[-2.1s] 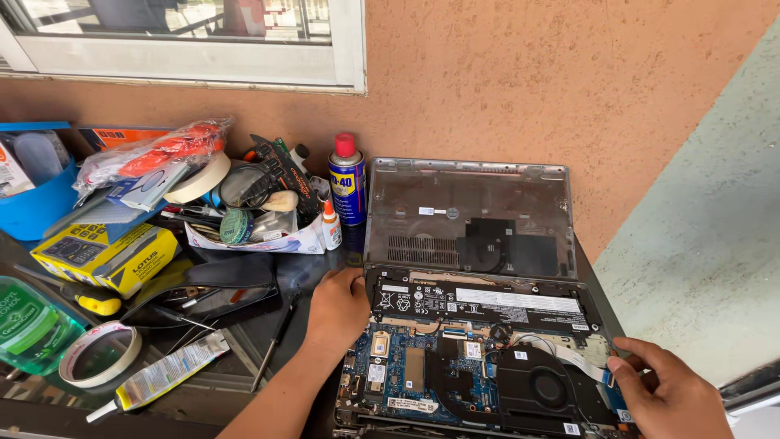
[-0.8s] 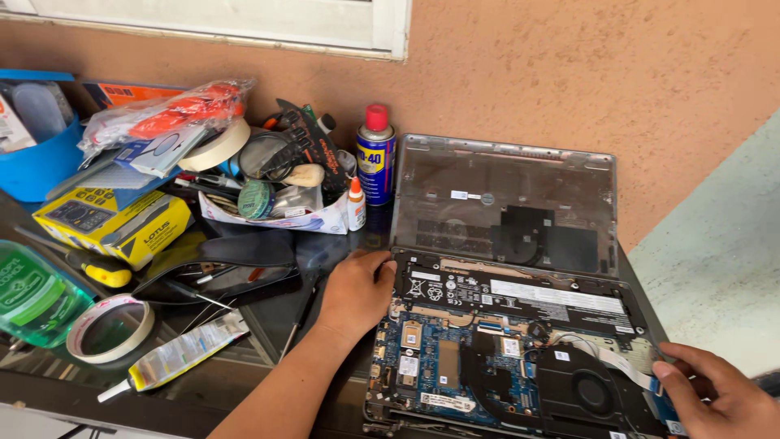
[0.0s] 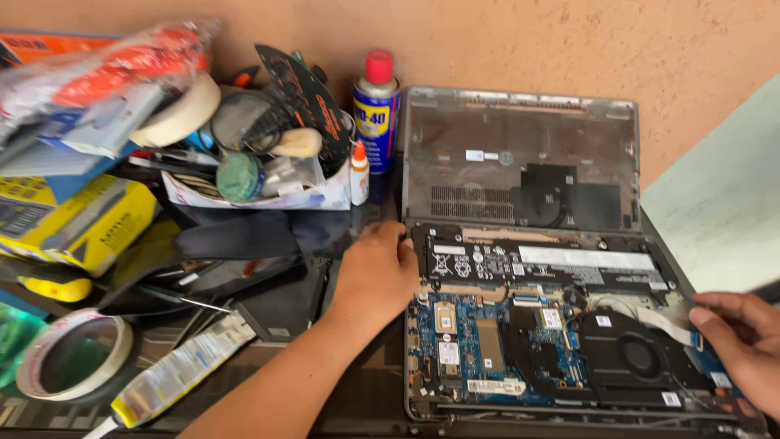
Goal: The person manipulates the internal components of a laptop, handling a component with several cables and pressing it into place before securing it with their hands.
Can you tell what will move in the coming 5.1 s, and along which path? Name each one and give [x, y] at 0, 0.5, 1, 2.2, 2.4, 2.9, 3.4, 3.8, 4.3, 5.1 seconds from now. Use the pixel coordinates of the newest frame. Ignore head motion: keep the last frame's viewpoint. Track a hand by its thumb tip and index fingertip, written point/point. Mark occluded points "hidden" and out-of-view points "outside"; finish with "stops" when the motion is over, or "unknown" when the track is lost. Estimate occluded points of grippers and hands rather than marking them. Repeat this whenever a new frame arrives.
opened laptop with exposed motherboard: [551, 323] [556, 324] [552, 329] [545, 330] [545, 326] [539, 324] [534, 326] [542, 330] [553, 330] [555, 330]
left hand: [404, 244]/[403, 239] [404, 240]/[404, 240] [405, 243]/[404, 235] [409, 244]/[407, 238] [408, 243]/[408, 238] [406, 244]/[406, 236] [407, 245]/[404, 233] [409, 246]/[406, 233] [409, 244]/[406, 232] [407, 244]/[411, 222]
right hand: [699, 311]/[696, 299] [699, 307]/[697, 295] [703, 317]/[695, 300] [705, 318]/[694, 301] [717, 318]/[693, 300] [727, 311]/[707, 298] [620, 318]/[605, 312] [515, 306]/[516, 310] [509, 310]/[515, 315] [505, 313]/[513, 316]

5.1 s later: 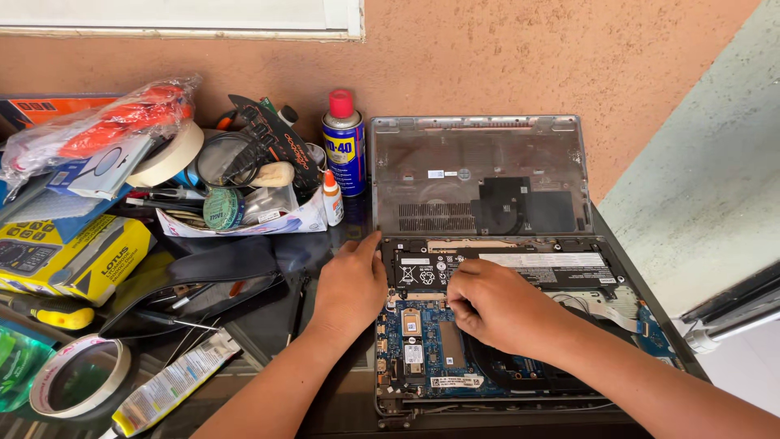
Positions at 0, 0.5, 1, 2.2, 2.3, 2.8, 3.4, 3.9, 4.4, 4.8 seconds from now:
right hand: [460, 311]/[467, 313] [463, 308]/[470, 312] [463, 308]/[471, 313] [470, 307]/[472, 312] [471, 301]/[471, 304] [478, 280]/[463, 248] [499, 281]/[479, 249] [501, 279]/[493, 273] [544, 282]/[518, 255] [730, 339]/[712, 320]

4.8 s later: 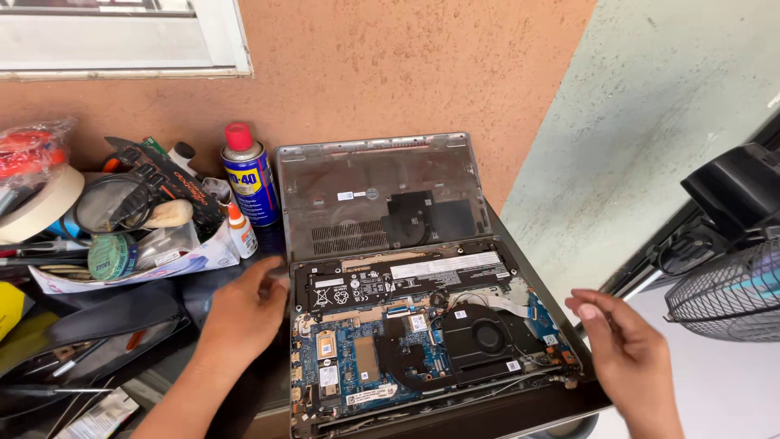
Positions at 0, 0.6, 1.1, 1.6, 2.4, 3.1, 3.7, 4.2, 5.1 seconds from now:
opened laptop with exposed motherboard: [420, 332] [421, 325] [425, 326] [432, 325] [435, 325] [430, 325] [435, 327] [441, 324] [431, 327]
left hand: [280, 284]/[280, 262] [268, 386]/[276, 362] [265, 393]/[275, 359] [266, 398]/[278, 363] [257, 427]/[297, 398] [265, 416]/[300, 416] [255, 422]/[285, 372] [252, 426]/[281, 371] [253, 427]/[293, 376]
right hand: [585, 311]/[573, 298] [554, 318]/[546, 307] [549, 320]/[549, 304] [559, 323]/[560, 304] [567, 322]/[564, 306] [552, 320]/[557, 302] [563, 324]/[560, 310] [570, 321]/[566, 308] [555, 323]/[559, 306]

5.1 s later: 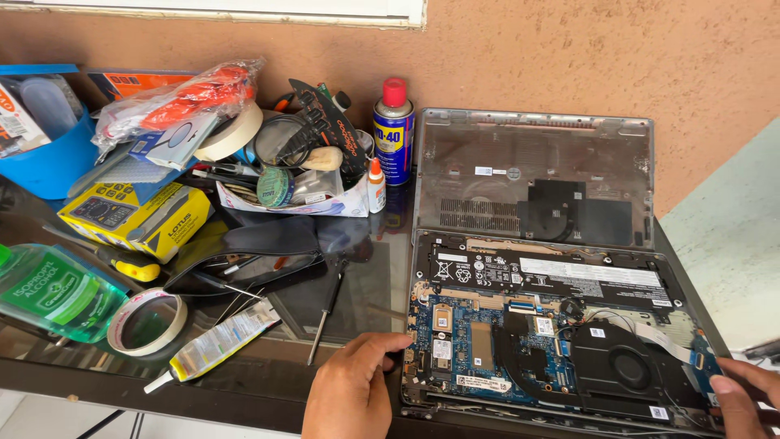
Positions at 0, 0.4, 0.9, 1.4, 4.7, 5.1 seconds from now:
left hand: [367, 371]/[408, 338] [378, 369]/[420, 342] [388, 360]/[426, 354] [386, 356]/[426, 355] unknown
right hand: [713, 375]/[723, 357] [715, 375]/[722, 354] [715, 374]/[721, 355] [724, 372]/[722, 356] outside/[677, 410] outside/[673, 409]

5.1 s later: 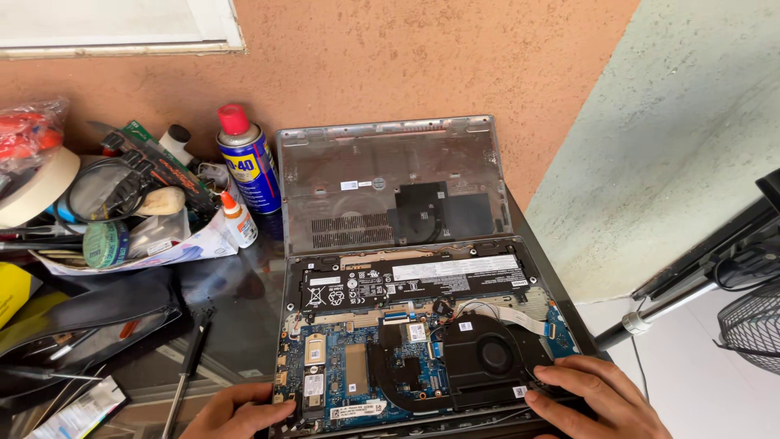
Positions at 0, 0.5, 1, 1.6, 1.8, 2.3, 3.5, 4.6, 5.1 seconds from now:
left hand: [283, 400]/[281, 388] [287, 416]/[298, 399] [288, 429]/[295, 401] [290, 399]/[285, 389] [296, 403]/[290, 394] [299, 408]/[289, 393] [291, 407]/[283, 394] stops
right hand: [534, 429]/[527, 391] [519, 435]/[513, 378] [458, 429]/[441, 371] [437, 417]/[428, 370] [432, 417]/[421, 365] [429, 409]/[421, 364] [429, 362]/[430, 364] [421, 360]/[425, 366] [432, 362]/[425, 364]

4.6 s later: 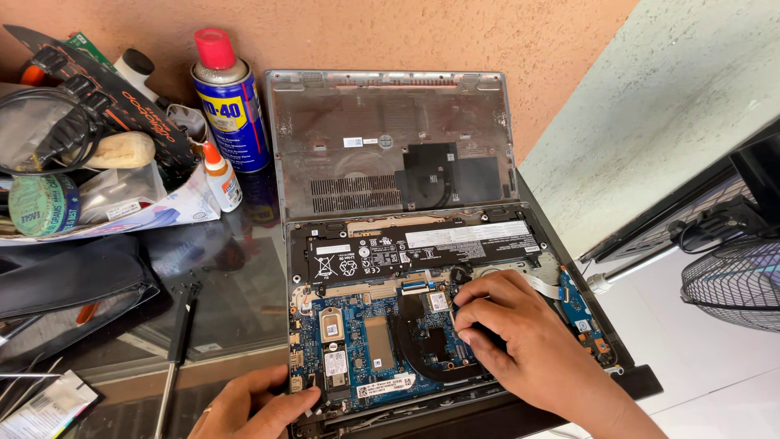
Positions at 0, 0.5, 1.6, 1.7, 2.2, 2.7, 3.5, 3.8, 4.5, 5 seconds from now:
left hand: [311, 388]/[292, 375] [309, 391]/[292, 374] [292, 391]/[296, 366] [290, 392]/[299, 358] [457, 342]/[458, 345] [455, 335]/[466, 343] [465, 346]/[463, 335] [464, 345]/[441, 312] [453, 352]/[453, 334] [443, 363]/[473, 349]
right hand: [463, 330]/[464, 336] [470, 332]/[465, 334] [555, 332]/[540, 323] [561, 333]/[547, 326] [577, 341]/[561, 337] [576, 345]/[564, 338] [598, 336]/[584, 327] [620, 333]/[609, 323] [653, 330]/[650, 320] [652, 338]/[644, 330]

